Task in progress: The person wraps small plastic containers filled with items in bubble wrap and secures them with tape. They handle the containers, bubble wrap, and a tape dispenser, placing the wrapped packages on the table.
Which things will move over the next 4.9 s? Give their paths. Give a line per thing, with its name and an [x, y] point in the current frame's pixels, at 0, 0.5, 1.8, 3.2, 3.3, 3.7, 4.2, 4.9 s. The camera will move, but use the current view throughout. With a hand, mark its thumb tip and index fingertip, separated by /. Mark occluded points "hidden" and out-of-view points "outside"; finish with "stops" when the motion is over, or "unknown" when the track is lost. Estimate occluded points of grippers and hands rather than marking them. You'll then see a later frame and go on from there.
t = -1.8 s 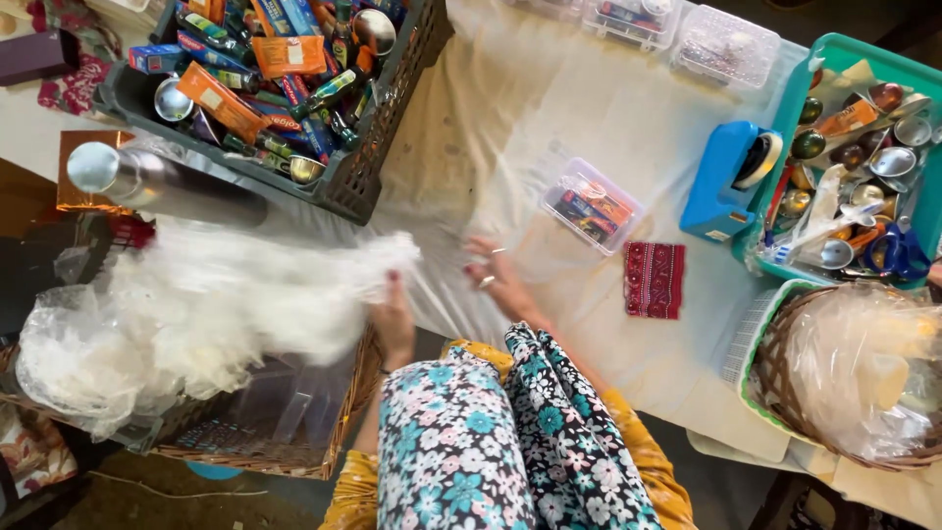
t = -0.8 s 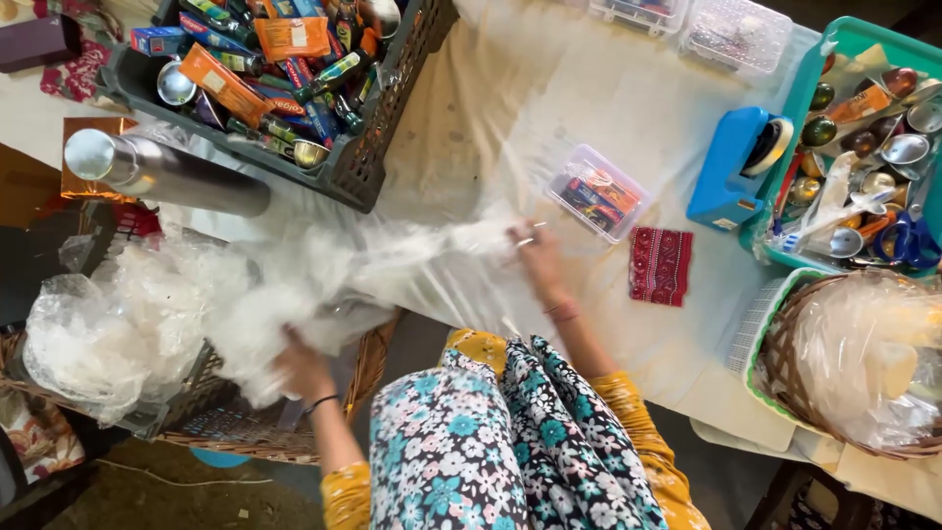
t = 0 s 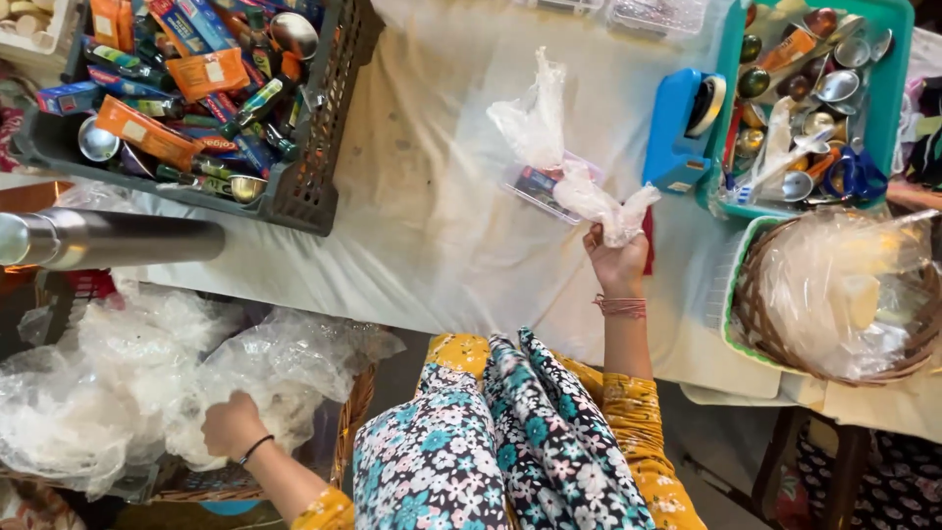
bubble wrap sheet: [603, 205] [524, 259] [590, 222] [542, 246] [540, 251] [542, 266] [537, 273] [535, 264]
crumpled bundle of bubble wrap: [277, 380] [265, 392] [264, 387] [275, 400] stops
small bubble wrap scrap: [533, 118] [461, 170] [310, 359] hidden hidden hidden hidden hidden
left hand: [235, 396]/[237, 418] [434, 214]/[460, 205] [312, 379]/[315, 368] [491, 249]/[489, 237] [487, 257]/[480, 242] [461, 238]/[455, 225] [517, 250]/[515, 243] [511, 242]/[508, 245]
right hand: [634, 219]/[615, 208] [572, 260]/[552, 263] [631, 250]/[636, 225] [593, 261]/[605, 243] [602, 260]/[611, 243] [592, 253]/[611, 238] [561, 259]/[568, 251] [554, 262]/[562, 241]

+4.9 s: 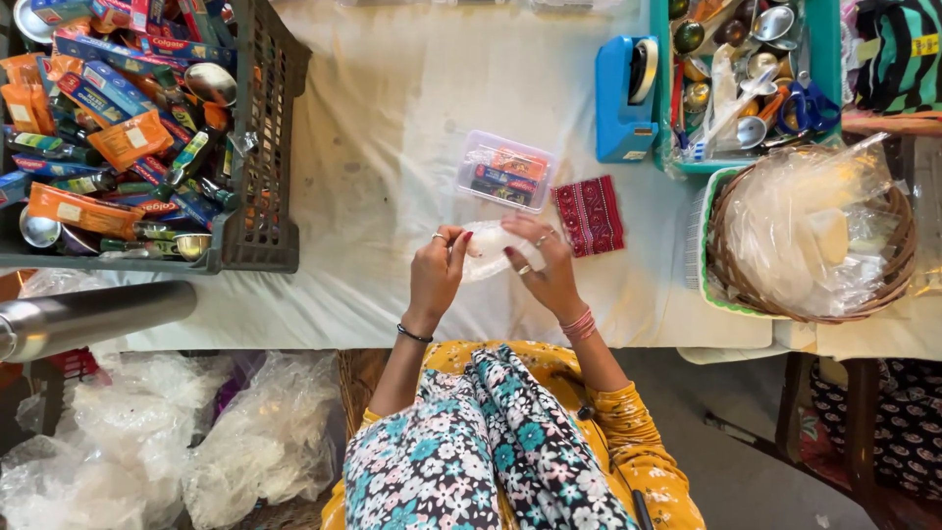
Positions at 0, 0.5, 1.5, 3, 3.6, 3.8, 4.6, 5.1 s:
bubble wrap sheet: [493, 250] [498, 257] [491, 235] [487, 223] [484, 235] [487, 231] [495, 255] [478, 232]
left hand: [465, 233]/[465, 237] [487, 255]/[484, 240] [416, 238]/[421, 251] [442, 253]/[471, 235] [419, 247]/[408, 259] [395, 249]/[387, 261] [416, 232]/[465, 242] [393, 222]/[402, 216]
right hand: [510, 245]/[512, 223] [534, 235]/[532, 231] [593, 215]/[593, 210] [549, 224]/[516, 225] [547, 224]/[551, 234] [563, 222]/[555, 231] [556, 237]/[532, 243] [553, 225]/[540, 233]

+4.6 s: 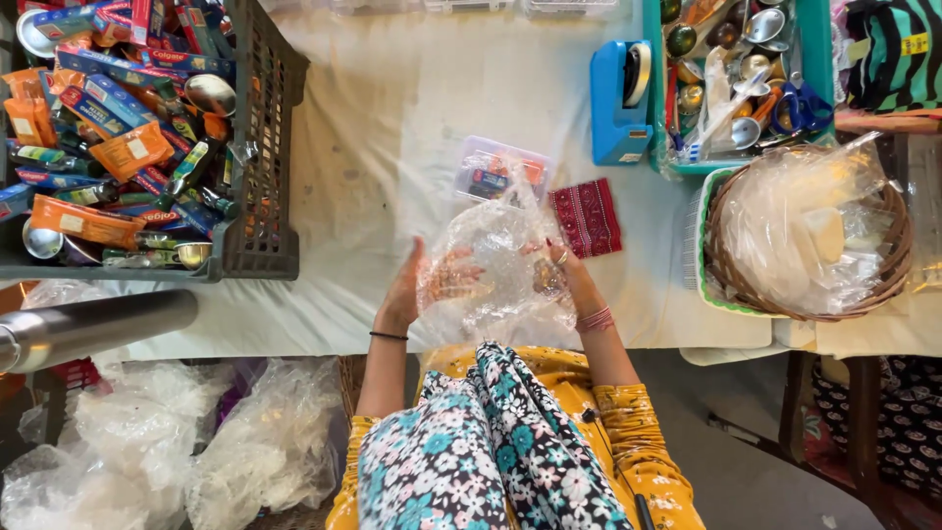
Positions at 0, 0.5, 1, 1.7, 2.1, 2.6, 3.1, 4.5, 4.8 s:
small clear plastic container with toiletries: [503, 174] [503, 174] [503, 174] [503, 174] [503, 174] [503, 174] [503, 174] [560, 166] [490, 191]
bubble wrap sheet: [493, 262] [476, 239] [466, 237] [446, 220] [460, 217] [444, 244] [436, 239] [459, 222] [448, 225]
left hand: [414, 240]/[463, 249] [391, 231]/[400, 224] [364, 226]/[372, 229] [488, 277]/[490, 250] [473, 297]/[478, 289] [502, 274]/[466, 214] [498, 285]/[468, 217] [515, 278]/[501, 221] [512, 274]/[492, 233]
right hand: [553, 243]/[529, 249] [549, 231]/[537, 239] [570, 219]/[559, 232] [542, 221]/[533, 223] [548, 214]/[540, 214] [528, 236]/[532, 234] [534, 198]/[547, 193] [562, 178]/[589, 163] [526, 194]/[513, 191]

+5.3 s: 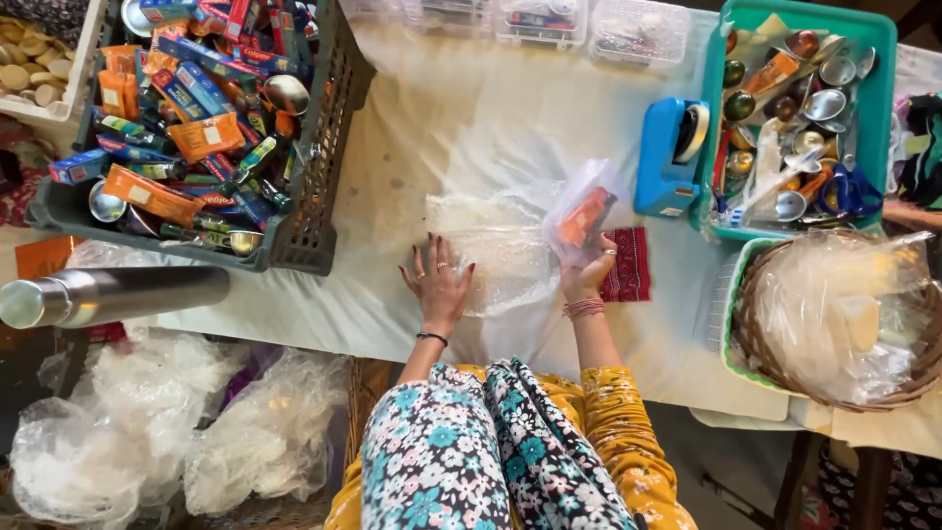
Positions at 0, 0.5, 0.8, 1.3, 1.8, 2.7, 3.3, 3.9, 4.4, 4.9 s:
small clear plastic container with toiletries: [583, 211] [610, 221] [577, 217] [615, 211] [514, 264] [502, 252] stops
bubble wrap sheet: [489, 253] [499, 235] [490, 239] [486, 237] [497, 232] [500, 247] [500, 247] [503, 238] [504, 232] [496, 233]
left hand: [477, 269]/[442, 237] [521, 281]/[506, 211] [528, 295]/[502, 212] [547, 286]/[549, 241] [545, 309]/[543, 285] [496, 335]/[514, 317] [469, 306]/[472, 291] [424, 257]/[415, 249] [527, 297]/[518, 251] [525, 295]/[522, 247]
right hand: [606, 233]/[593, 216] [636, 241]/[623, 218] [611, 243]/[596, 230] [637, 234]/[627, 223] [534, 229]/[528, 233] [514, 227]/[516, 216] [541, 299]/[543, 294] [535, 257]/[544, 254] [557, 246]/[569, 245] [513, 191]/[519, 154]

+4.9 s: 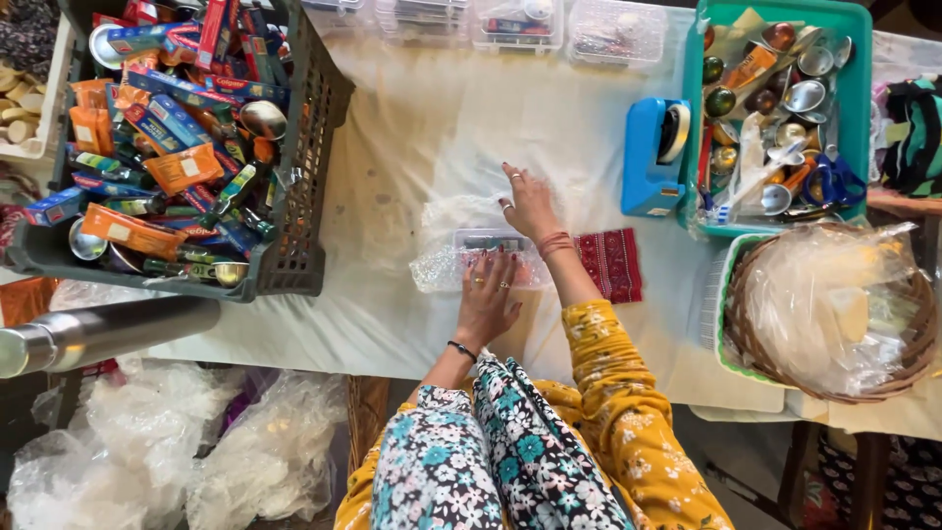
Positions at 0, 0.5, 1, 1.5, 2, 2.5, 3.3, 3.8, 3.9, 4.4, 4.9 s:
bubble wrap sheet: [486, 243] [491, 254] [493, 257] stops
left hand: [519, 304]/[513, 257] [519, 301]/[508, 257] [514, 306]/[507, 266] [485, 245]/[493, 227] [482, 259]/[482, 255] [487, 253]/[487, 250] [497, 265]/[495, 253] [496, 263]/[495, 260] [496, 262]/[494, 260] [495, 261]/[496, 256] [498, 263]/[500, 253]
right hand: [501, 200]/[505, 163] [504, 241]/[505, 238] [508, 259]/[506, 251] [510, 269]/[504, 253] [508, 270]/[504, 255] [511, 261]/[508, 251] [507, 262]/[506, 253] [502, 255]/[498, 247] [501, 256]/[498, 248] [513, 231]/[513, 228] [527, 209]/[526, 207]

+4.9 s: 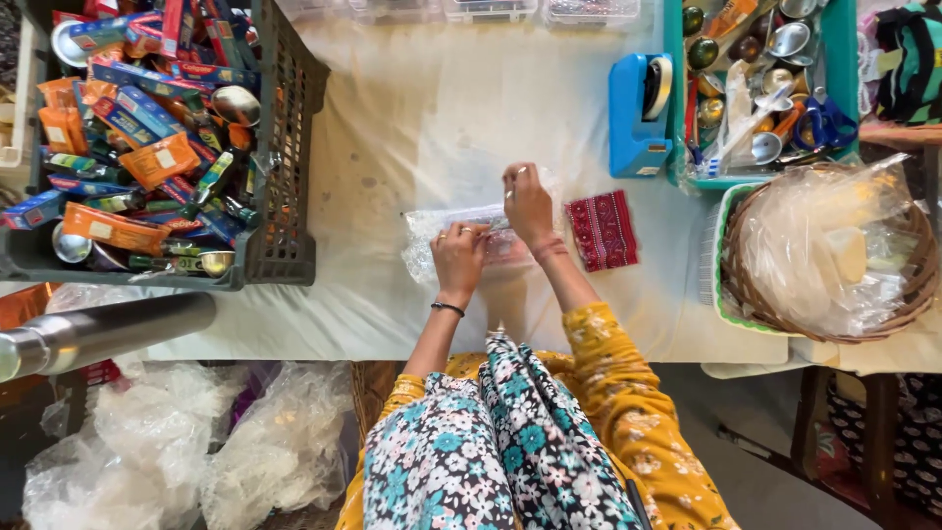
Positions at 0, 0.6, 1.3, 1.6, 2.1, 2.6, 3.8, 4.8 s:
small clear plastic container with toiletries: [487, 237] [487, 237] [487, 237] [488, 242] [503, 242] [505, 248] [511, 229] [506, 237]
bubble wrap sheet: [481, 236] [481, 239] [481, 240] [484, 241] [506, 249] stops
left hand: [485, 237]/[486, 227] [482, 236]/[482, 233] [480, 235]/[478, 231] [482, 235]/[479, 230] [465, 231]/[455, 242] [480, 212]/[478, 200] [504, 190]/[489, 174] [495, 195]/[490, 186]
right hand: [509, 180]/[509, 177] [506, 212]/[508, 208] [499, 249]/[491, 227] [496, 279]/[494, 256] [529, 230]/[538, 229] [521, 216]/[518, 190] [504, 205]/[516, 193] [532, 209]/[515, 197]

